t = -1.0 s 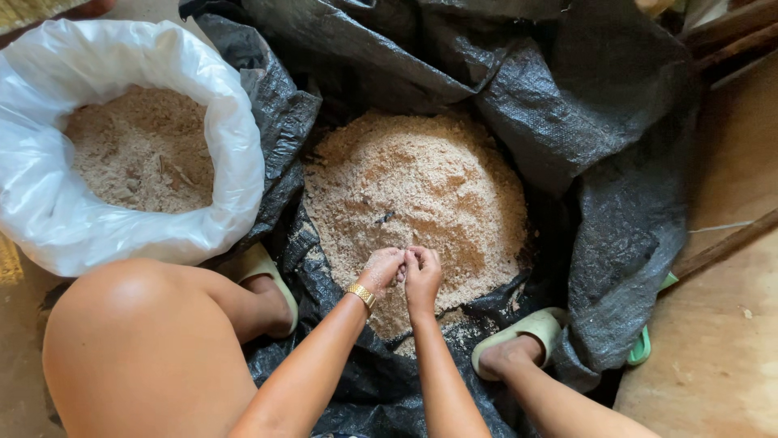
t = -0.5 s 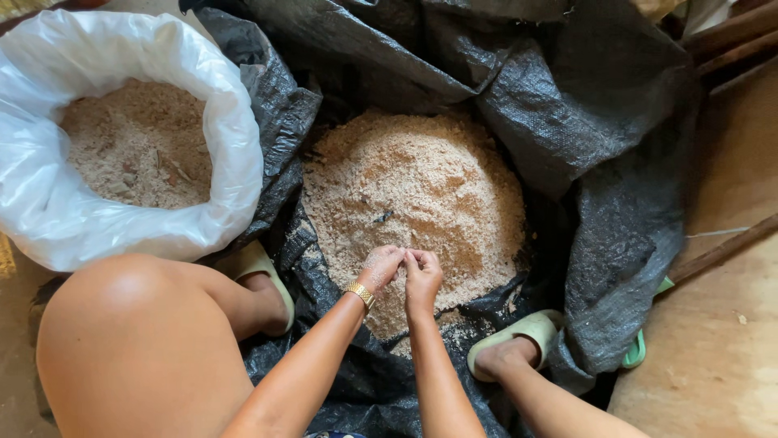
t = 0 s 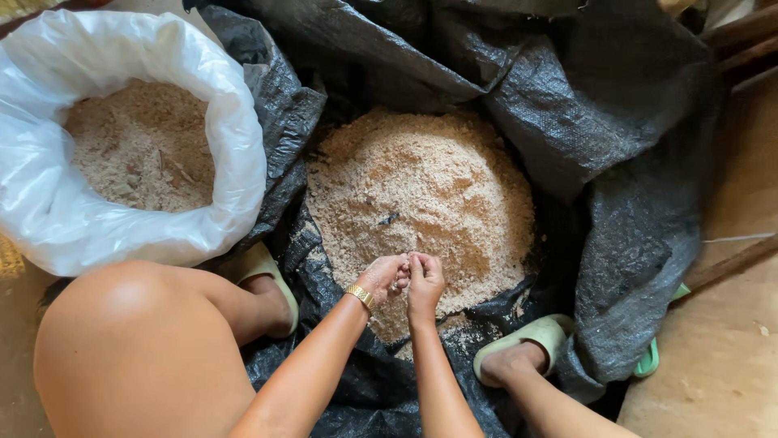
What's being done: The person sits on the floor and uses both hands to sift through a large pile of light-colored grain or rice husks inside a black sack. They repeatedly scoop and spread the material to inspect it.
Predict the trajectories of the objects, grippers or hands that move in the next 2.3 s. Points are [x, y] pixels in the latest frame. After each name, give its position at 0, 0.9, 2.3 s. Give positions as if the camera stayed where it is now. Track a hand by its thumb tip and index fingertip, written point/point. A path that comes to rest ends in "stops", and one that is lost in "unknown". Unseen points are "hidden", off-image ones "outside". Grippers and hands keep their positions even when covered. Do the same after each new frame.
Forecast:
left hand: [407, 253]/[406, 267] [368, 229]/[376, 248] [391, 249]/[382, 260]
right hand: [415, 257]/[412, 256] [452, 260]/[443, 246] [430, 253]/[423, 265]

